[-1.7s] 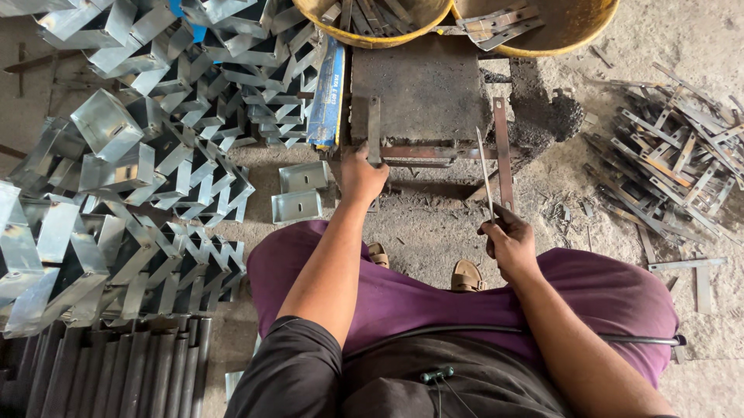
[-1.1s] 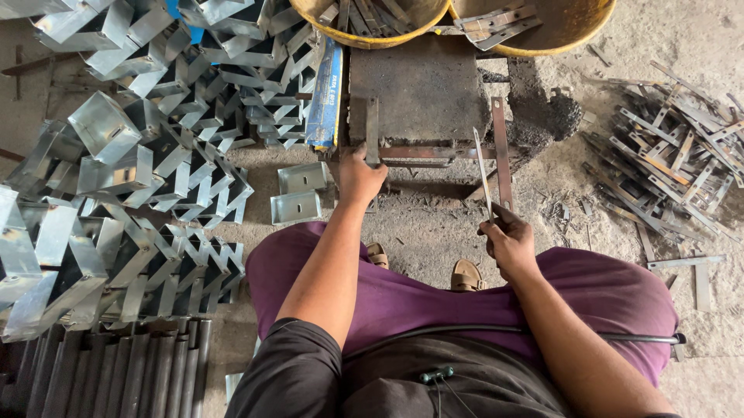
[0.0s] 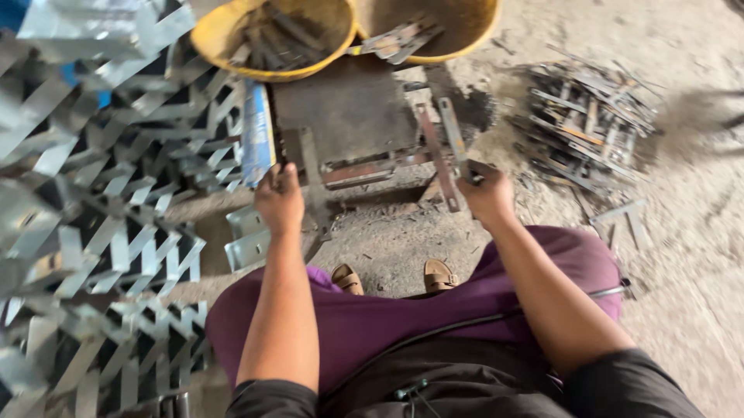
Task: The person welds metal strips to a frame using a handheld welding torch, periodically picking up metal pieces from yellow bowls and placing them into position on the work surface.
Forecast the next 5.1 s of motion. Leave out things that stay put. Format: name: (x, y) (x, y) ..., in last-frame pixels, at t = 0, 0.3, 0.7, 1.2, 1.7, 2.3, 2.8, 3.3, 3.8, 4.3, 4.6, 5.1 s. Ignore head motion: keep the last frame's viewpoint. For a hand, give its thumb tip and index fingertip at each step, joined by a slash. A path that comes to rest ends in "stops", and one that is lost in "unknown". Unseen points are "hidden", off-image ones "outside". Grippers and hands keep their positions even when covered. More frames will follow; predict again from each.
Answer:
grey metal strip with rust spot: (456, 142) (439, 141) (445, 140) (451, 140) (455, 141) (465, 145) (464, 159) (468, 156) (455, 175) (450, 179) (449, 178) (447, 168)
left hand: (290, 166)/(276, 166) (294, 169)/(280, 167) (296, 173)/(283, 170) (298, 173)/(286, 170) (300, 175)/(288, 172) (301, 175)/(287, 172) (305, 176)/(290, 173) (304, 174)/(288, 170) (304, 172)/(289, 166) (305, 169)/(291, 161) (301, 168)/(289, 160) (298, 167)/(285, 159)
right hand: (462, 181)/(466, 166) (441, 178)/(448, 164) (443, 177)/(449, 163) (445, 179)/(451, 164) (445, 181)/(450, 166) (448, 184)/(458, 172) (459, 219)/(473, 219) (459, 193)/(481, 197) (422, 117)/(443, 124) (416, 121)/(435, 118) (416, 118)/(436, 112) (404, 72)/(403, 70)

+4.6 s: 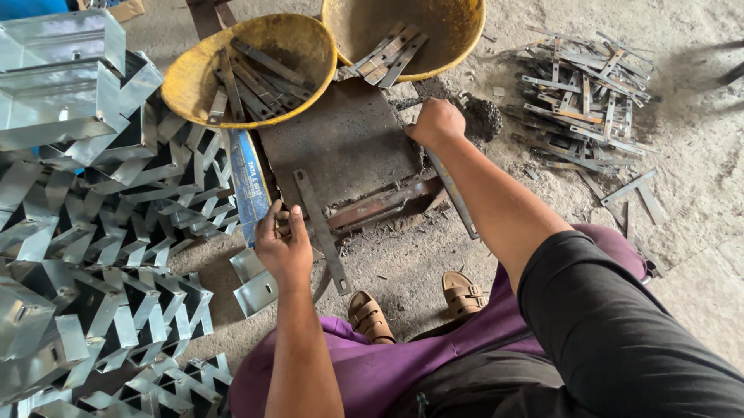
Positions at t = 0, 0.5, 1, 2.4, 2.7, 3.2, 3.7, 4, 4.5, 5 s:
grey metal strip with rust spot: (453, 194) (449, 184) (444, 175) stops
metal crossbar strip with yellowish marks: hidden (397, 62) (450, 96) (395, 188) (399, 185) (382, 194) (383, 191) (382, 193) (375, 195) (377, 196)
left hand: (296, 209)/(281, 202) (292, 209)/(277, 202) (366, 209)/(340, 186) (384, 203)/(385, 184) (391, 199)/(389, 181) (372, 204)/(371, 186) (370, 206)/(372, 184) (366, 208)/(370, 186) (332, 216)/(337, 176) (327, 216)/(331, 172)
right hand: (407, 131)/(427, 121) (387, 85)/(385, 83) (501, 90)/(495, 97) (493, 151)/(484, 148) (500, 151)/(493, 147) (495, 153)/(488, 145) (483, 147)/(479, 140) (481, 145)/(476, 134) (432, 192)/(411, 156) (430, 186)/(411, 156)

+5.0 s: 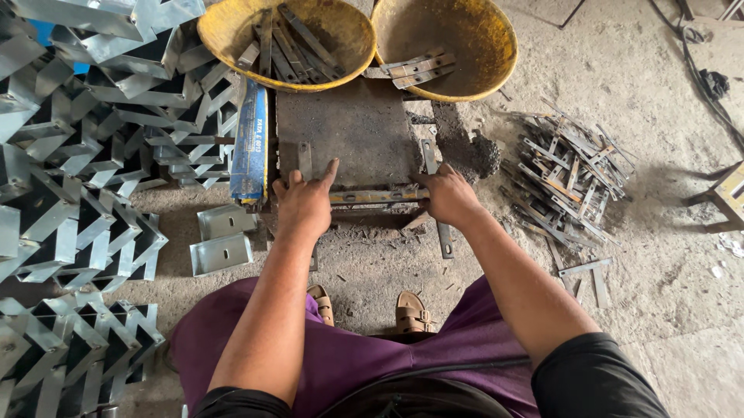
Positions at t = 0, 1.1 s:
left hand: (317, 199)/(335, 159) (373, 224)/(379, 185)
right hand: (421, 203)/(412, 171) (566, 324)/(549, 326)

